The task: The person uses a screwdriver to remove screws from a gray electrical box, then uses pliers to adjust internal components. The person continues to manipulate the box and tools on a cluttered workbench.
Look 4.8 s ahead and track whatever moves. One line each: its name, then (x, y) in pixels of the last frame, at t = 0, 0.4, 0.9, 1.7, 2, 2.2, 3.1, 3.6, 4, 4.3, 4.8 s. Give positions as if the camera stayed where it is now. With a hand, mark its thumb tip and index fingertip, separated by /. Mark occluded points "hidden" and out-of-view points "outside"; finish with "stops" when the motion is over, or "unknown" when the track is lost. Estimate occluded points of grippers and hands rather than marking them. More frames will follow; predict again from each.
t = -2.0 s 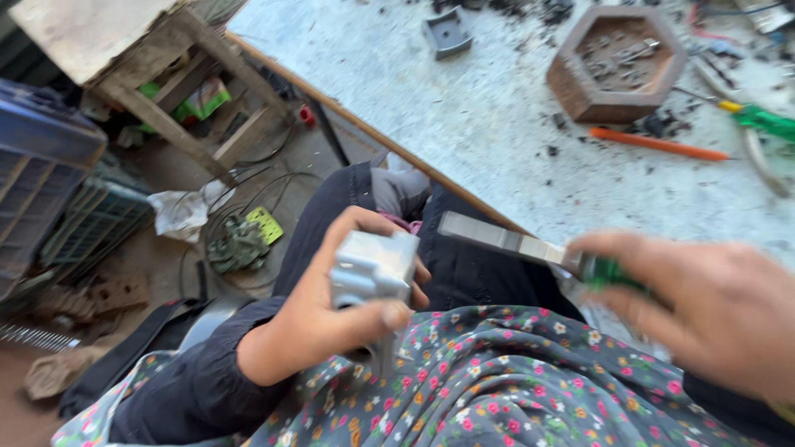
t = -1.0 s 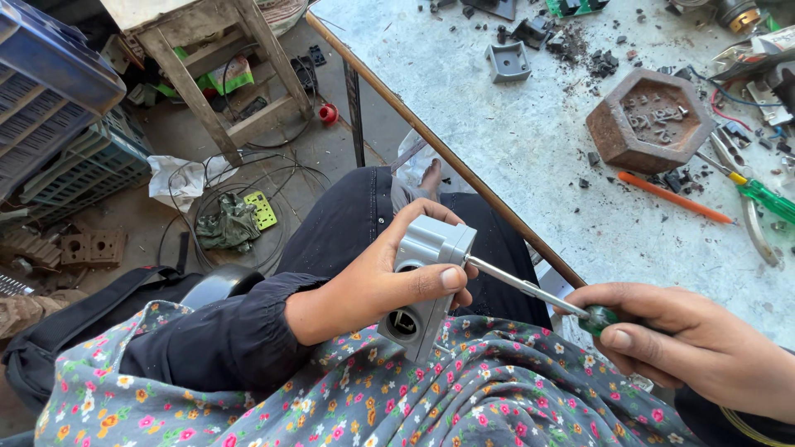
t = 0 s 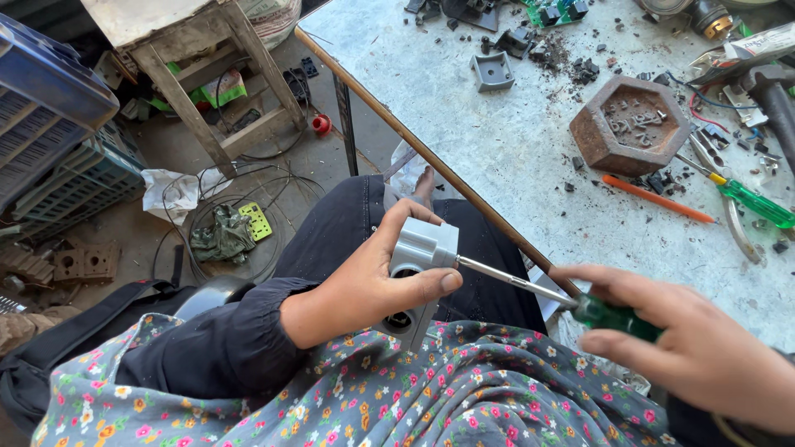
large green-handled screwdriver: (579, 307) (571, 315) (583, 283) (576, 290) (579, 304) (575, 297) (577, 288) (586, 285) (593, 285) (587, 292) (580, 292)
right hand: (588, 331)/(564, 275) (584, 323)/(556, 321) (583, 312)/(588, 262) (585, 319)/(574, 273) (588, 327)/(574, 296) (586, 327)/(581, 275) (589, 316)/(586, 264) (592, 312)/(590, 264) (599, 309)/(608, 272) (594, 318)/(598, 276) (581, 322)/(585, 276)

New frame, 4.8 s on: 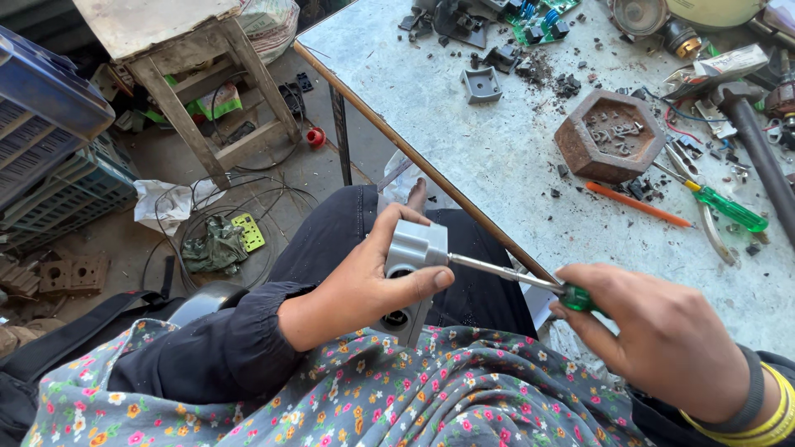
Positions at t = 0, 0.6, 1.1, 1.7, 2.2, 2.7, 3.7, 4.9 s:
gray electrical box: (412, 276) (406, 287) (415, 268) (428, 248) (468, 276) (473, 286) (470, 311) (427, 283)
large green-handled screwdriver: (563, 292) hidden hidden hidden hidden (757, 188) stops
small green screwdriver with yellow collar: (704, 195) (704, 195) (704, 195) (730, 177) (580, 292) (539, 303) (565, 299) (546, 303)
left hand: (442, 278)/(427, 230) (436, 277)/(429, 241) (425, 254)/(427, 215) (440, 255)/(433, 197) (477, 304)/(470, 231) (478, 321)/(476, 244) (481, 342)/(474, 272) (428, 247)/(458, 231)
right hand: (565, 320)/(567, 276) (642, 239)/(642, 211) (726, 190)/(743, 177) (737, 195)/(739, 188) (528, 343)/(523, 244) (505, 350)/(493, 267) (517, 318)/(519, 294) (556, 317)/(517, 294)

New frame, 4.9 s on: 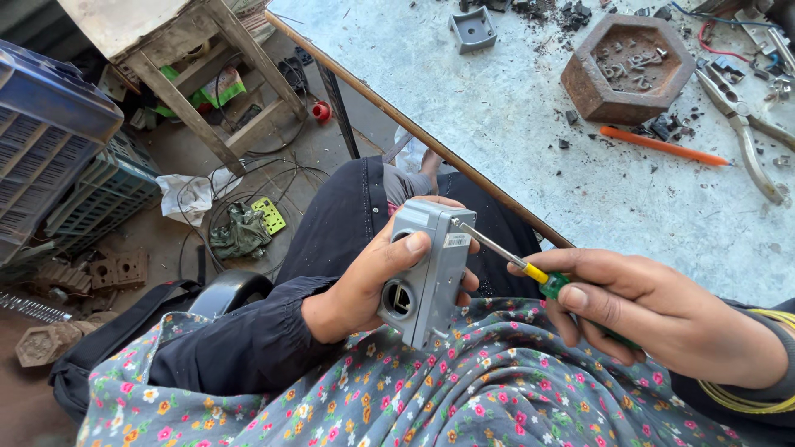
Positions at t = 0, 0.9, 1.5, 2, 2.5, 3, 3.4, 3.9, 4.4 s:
gray electrical box: (425, 271) (422, 257) (425, 258) (427, 258) (426, 255) (442, 284) (445, 281) (458, 272) (479, 266)
small green screwdriver with yellow collar: (551, 284) (574, 313) (569, 322) (551, 286) (553, 280) (583, 271) (546, 257) (543, 282) (555, 288)
left hand: (416, 236)/(457, 210) (430, 289)/(442, 204) (439, 306)/(440, 212) (439, 301)/(444, 214) (443, 294)/(439, 211) (462, 289)/(466, 231) (448, 245)/(474, 241) (470, 277)/(462, 216) (487, 295)/(480, 221)
right hand: (575, 291)/(532, 268) (589, 295)/(540, 314) (578, 310)/(535, 320) (582, 319)/(537, 267) (575, 313)/(540, 261) (551, 283)/(545, 249) (517, 273)/(515, 251) (494, 313)/(500, 232) (502, 319)/(491, 238)

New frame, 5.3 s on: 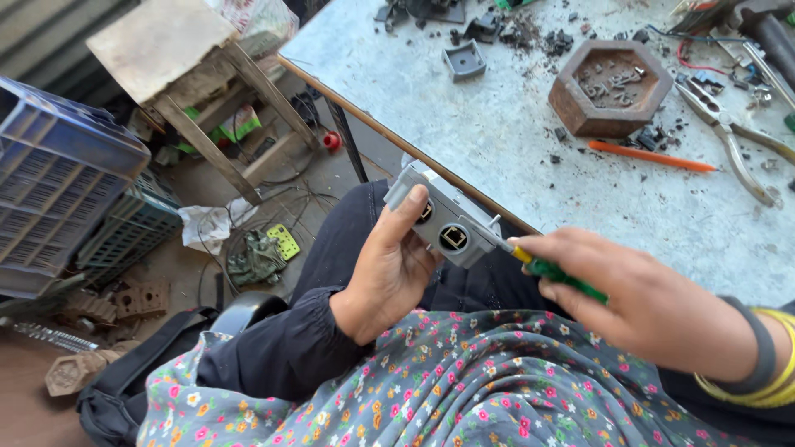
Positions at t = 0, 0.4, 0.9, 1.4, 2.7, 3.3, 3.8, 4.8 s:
gray electrical box: (443, 215) (444, 232) (470, 258) (470, 261) (420, 214) (436, 224) (415, 254) (442, 277)
small green screwdriver with yellow collar: (535, 264) (566, 239) (537, 251) (540, 249) (560, 252) (548, 253) (544, 265) (510, 265)
left hand: (415, 195)/(433, 189) (429, 228)/(442, 208) (469, 266)/(468, 221) (456, 260)/(456, 212) (408, 229)/(381, 181) (428, 245)/(399, 191) (363, 213)/(428, 196) (448, 259)/(441, 213)
right hand: (555, 291)/(523, 247) (550, 284)/(548, 221) (527, 280)/(518, 245) (531, 281)/(524, 240) (577, 281)/(545, 231) (565, 281)/(531, 230) (555, 286)/(515, 248) (494, 338)/(501, 259)

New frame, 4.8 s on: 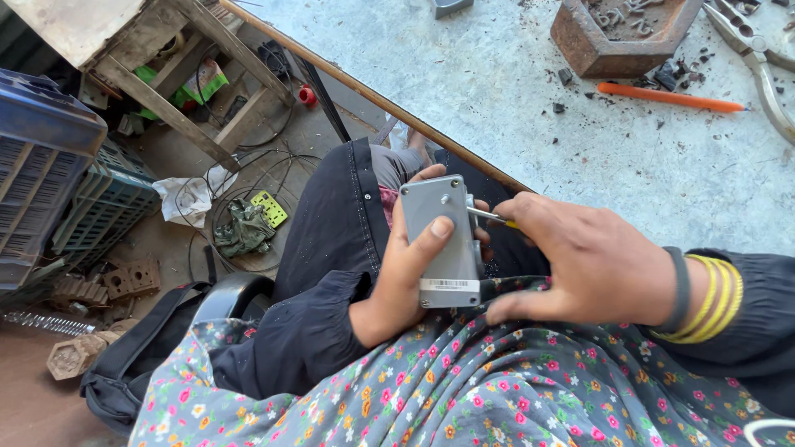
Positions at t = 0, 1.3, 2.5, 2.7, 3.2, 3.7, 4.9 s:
gray electrical box: (441, 242) (413, 278) (516, 134) outside outside outside outside
small green screwdriver with yellow collar: (517, 225) (480, 292) (640, 108) (678, 65) outside (674, 17) outside
left hand: (444, 224)/(438, 169) (354, 212)/(433, 225) (445, 49)/(509, 34) outside outside outside outside
right hand: (500, 305)/(506, 218) (473, 340)/(504, 291) (560, 215)/(558, 205) (625, 88)/(625, 79) outside/(685, 17) (617, 25)/(675, 18) outside

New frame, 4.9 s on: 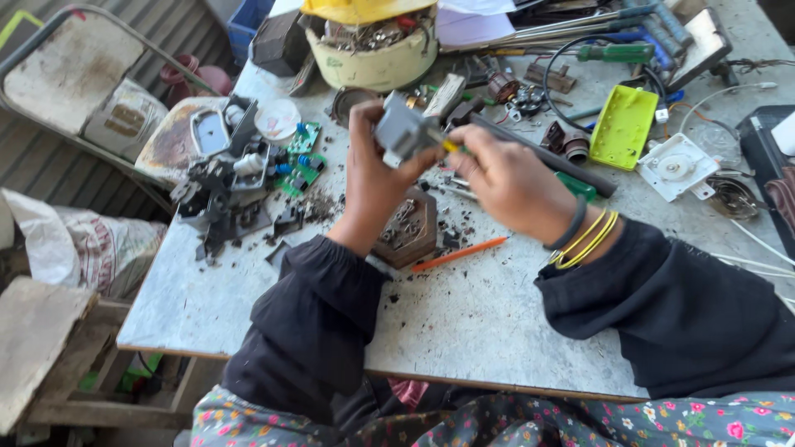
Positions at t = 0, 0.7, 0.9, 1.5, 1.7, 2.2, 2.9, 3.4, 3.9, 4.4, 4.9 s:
gray electrical box: (405, 129) (415, 156) (407, 154) (389, 149) (389, 148) (402, 158) (402, 145) (420, 148) (419, 165) (418, 163) (406, 151)
small green screwdriver with yellow collar: (457, 149) (473, 174) (459, 176) (442, 161) (444, 162) (448, 173) (445, 154) (457, 164) (455, 177) stops
left hand: (441, 150)/(391, 108) (438, 189)/(406, 133) (437, 177)/(391, 128) (419, 163)/(376, 115) (419, 162)/(376, 110) (430, 175)/(389, 116) (436, 174)/(383, 121) (450, 170)/(399, 118) (442, 180)/(405, 136) (439, 175)/(408, 135) (431, 167)/(387, 118)
right hand: (453, 161)/(451, 146) (458, 188)/(465, 172) (448, 192)/(454, 166) (447, 192)/(449, 149) (449, 185)/(453, 150) (458, 167)/(446, 171) (458, 184)/(454, 153) (478, 185)/(476, 162) (471, 189)/(483, 188) (464, 187)/(479, 178) (449, 185)/(454, 165)

